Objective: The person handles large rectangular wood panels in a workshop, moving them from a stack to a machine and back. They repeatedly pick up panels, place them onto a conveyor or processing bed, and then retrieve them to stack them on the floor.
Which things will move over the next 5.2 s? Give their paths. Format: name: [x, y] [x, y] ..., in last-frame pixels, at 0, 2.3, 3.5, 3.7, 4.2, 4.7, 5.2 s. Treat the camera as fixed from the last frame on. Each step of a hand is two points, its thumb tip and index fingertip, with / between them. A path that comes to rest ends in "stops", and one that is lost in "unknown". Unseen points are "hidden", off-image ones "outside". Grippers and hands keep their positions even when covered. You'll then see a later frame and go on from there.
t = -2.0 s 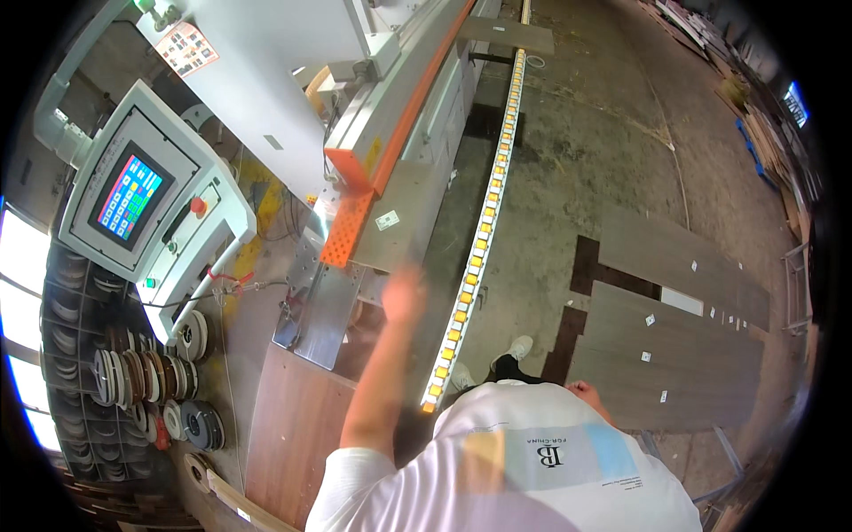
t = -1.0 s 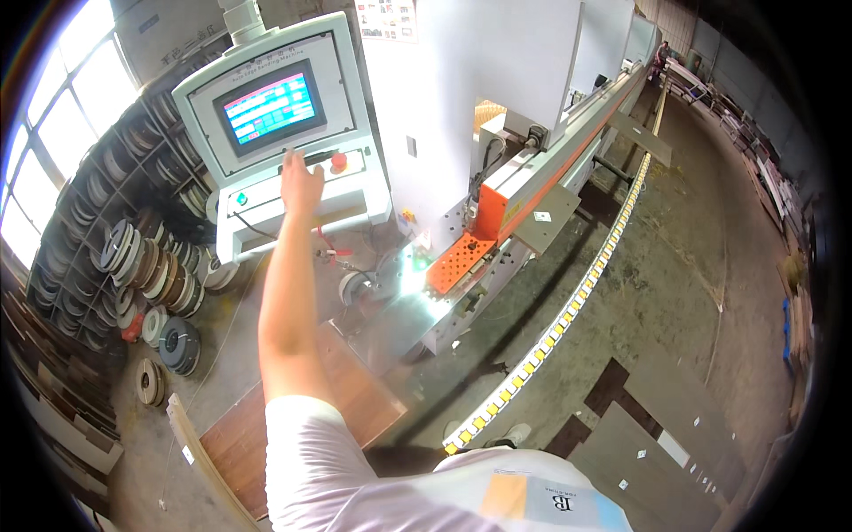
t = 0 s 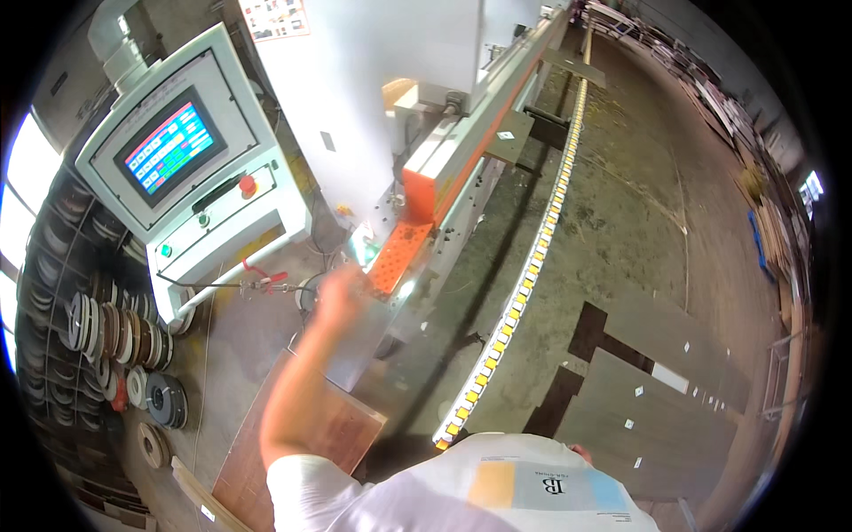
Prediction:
wide grey-brown wood panel: [650, 465] [650, 465] [666, 453] [675, 461] [670, 452] [668, 454] [664, 464]
left hand: [366, 287]/[366, 275] [508, 438]/[515, 435] [570, 444]/[565, 440] [599, 453]/[592, 451] [577, 425]/[587, 413] [613, 408]/[609, 408] [594, 424]/[588, 423]
right hand: [565, 448]/[563, 452] [510, 521]/[501, 522] [517, 531]/[511, 531] [526, 530]/[527, 531] outside outside [590, 522]/[588, 519]

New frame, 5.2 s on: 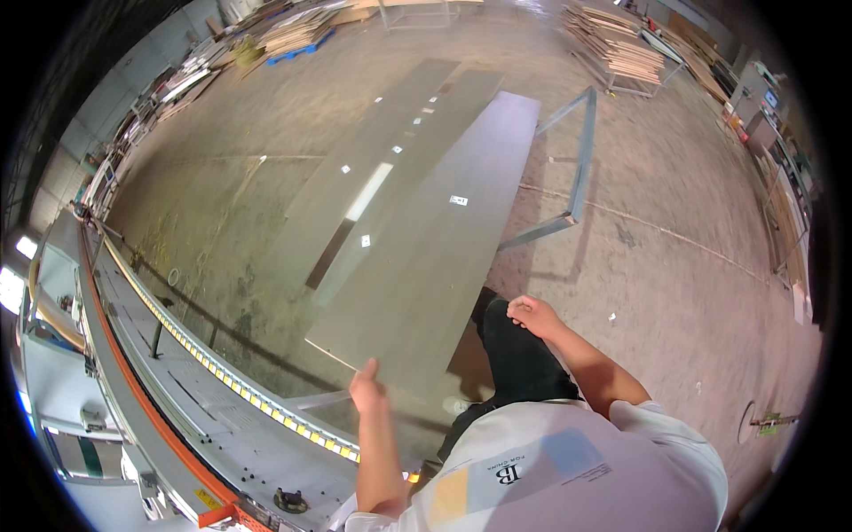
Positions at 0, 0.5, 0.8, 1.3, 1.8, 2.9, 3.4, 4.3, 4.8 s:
wide grey-brown wood panel: [450, 203] [419, 254] [407, 278] [394, 293] [398, 295] [398, 316] [363, 338] [336, 377] [320, 375]
left hand: [371, 361]/[370, 370] [332, 472]/[334, 468] [330, 517]/[331, 518] [382, 483]/[354, 485] [394, 472]/[369, 472] [384, 459]/[363, 475] [352, 497]/[351, 519] [331, 525]/outside [317, 518]/outside
right hand: [511, 310]/[510, 309] [470, 288]/[468, 295] [443, 335]/[443, 341] [441, 359]/[447, 366] [469, 266]/[477, 276] [466, 189]/[461, 203] [454, 190]/[453, 204] [422, 213]/[428, 230] [412, 215]/[420, 233]

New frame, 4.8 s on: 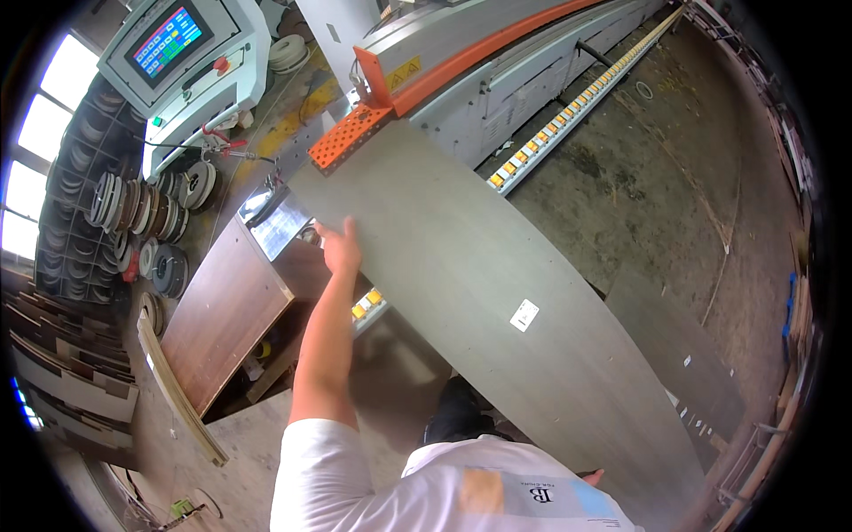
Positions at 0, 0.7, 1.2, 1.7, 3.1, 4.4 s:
wide grey-brown wood panel: [530, 309] [583, 272] [621, 267] [762, 146] stops
narrower grey-brown wood panel: [637, 417] [637, 417] [637, 417] [637, 417] [638, 430] [638, 450]
support rail with yellow rollers: [552, 129] [557, 124] [605, 157] [572, 246] [626, 212] [626, 212]
left hand: [351, 219]/[313, 224] [366, 272]/[367, 278] [406, 338]/[407, 349] [452, 372]/[448, 363] [557, 395]/[549, 390] [539, 405]/[532, 387]
right hand: [609, 465]/[591, 459] [634, 418]/[618, 416] [653, 378]/[646, 370] [543, 436]/[545, 439] [462, 511]/[456, 508] [599, 469]/[587, 453]

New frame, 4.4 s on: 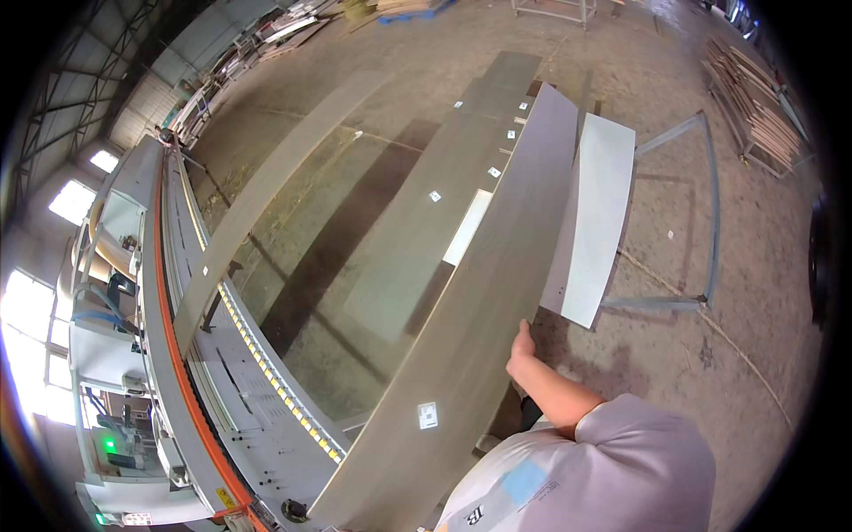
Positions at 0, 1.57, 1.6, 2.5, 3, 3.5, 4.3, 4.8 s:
narrower grey-brown wood panel: [479, 299] [439, 419] [436, 422] [461, 398] [463, 394] [420, 408] [385, 441] [366, 423]
left hand: [359, 492]/[367, 480] outside outside [391, 512]/[369, 516] [387, 509]/[367, 513] [342, 527]/outside outside [302, 527]/outside
right hand: [524, 321]/[514, 333] [452, 445]/[450, 449] [451, 448]/[452, 453] [556, 282]/[554, 295] [566, 265]/[558, 273] [530, 313]/[521, 323] [458, 375]/[460, 383] [437, 366]/[445, 373]

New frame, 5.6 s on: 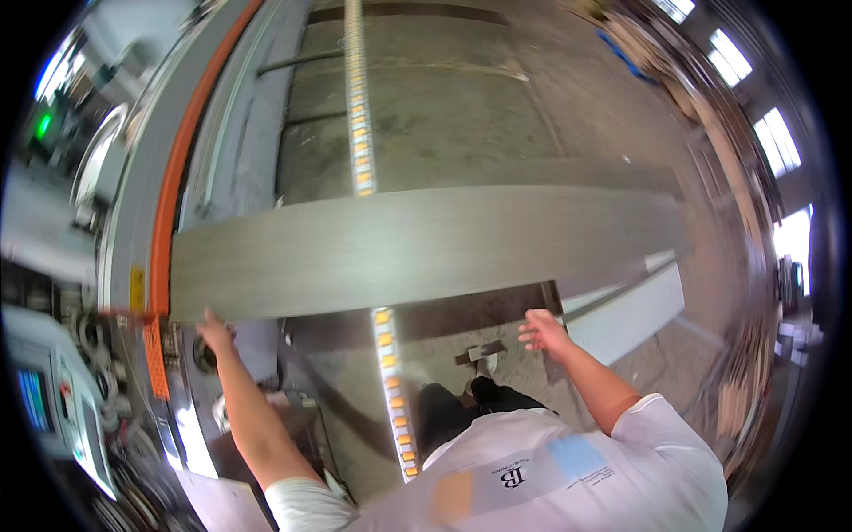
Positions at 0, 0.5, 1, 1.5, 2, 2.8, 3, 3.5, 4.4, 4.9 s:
thin grey-brown wood strip: [566, 157] [566, 157] [566, 157] [566, 157] [566, 157] [558, 159] [570, 159] [615, 165] [644, 270] [644, 270]
left hand: [207, 312]/[202, 319] [472, 350]/[467, 336] [498, 372]/[490, 360] [527, 346]/[519, 336] [504, 314]/[497, 309] [503, 176]/[492, 162] [505, 176]/[498, 163] [518, 201]/[511, 192] [488, 271]/[478, 257] [440, 229]/[422, 233]
right hand: [531, 313]/[527, 316] [546, 406]/[544, 416] [556, 388]/[549, 391] [566, 385]/[556, 392] [564, 386]/[555, 391] [508, 450]/[501, 458] [500, 458]/[494, 467] [499, 452]/[494, 452] [526, 436]/[520, 442] [530, 445]/[525, 452]

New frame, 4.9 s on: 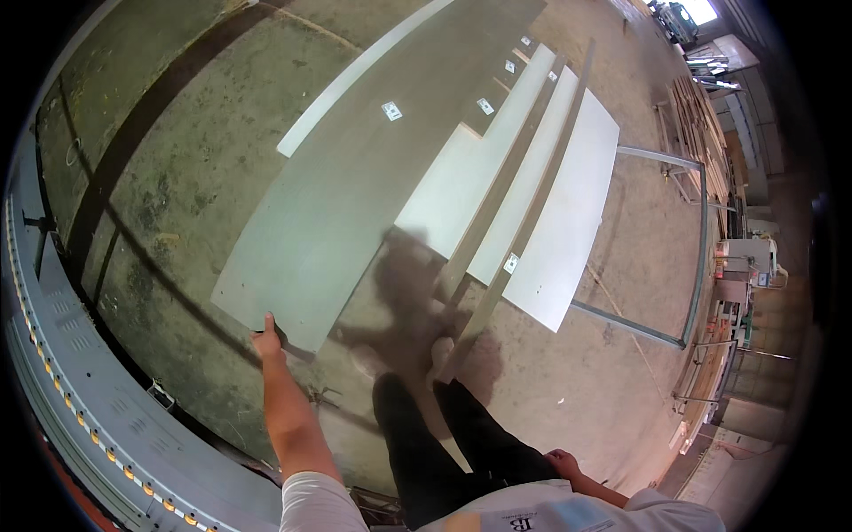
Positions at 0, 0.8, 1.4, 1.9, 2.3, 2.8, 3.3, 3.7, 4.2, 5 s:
grey-brown wood panel with drilled holes: [373, 146] [426, 164] [425, 308] [425, 439] outside [394, 529] [373, 468] [367, 461] [373, 474] [359, 495]
left hand: [270, 314]/[260, 326] [349, 391]/[347, 395] outside outside outside outside outside outside outside outside
right hand: [543, 456]/[543, 457] [535, 418]/[534, 421] [542, 241]/[523, 246] [520, 370]/[502, 366] [452, 505]/[443, 492] [460, 505]/[455, 486] [487, 284]/[474, 296] [519, 292]/[500, 299] [570, 361]/[549, 360] [547, 418]/[526, 414]

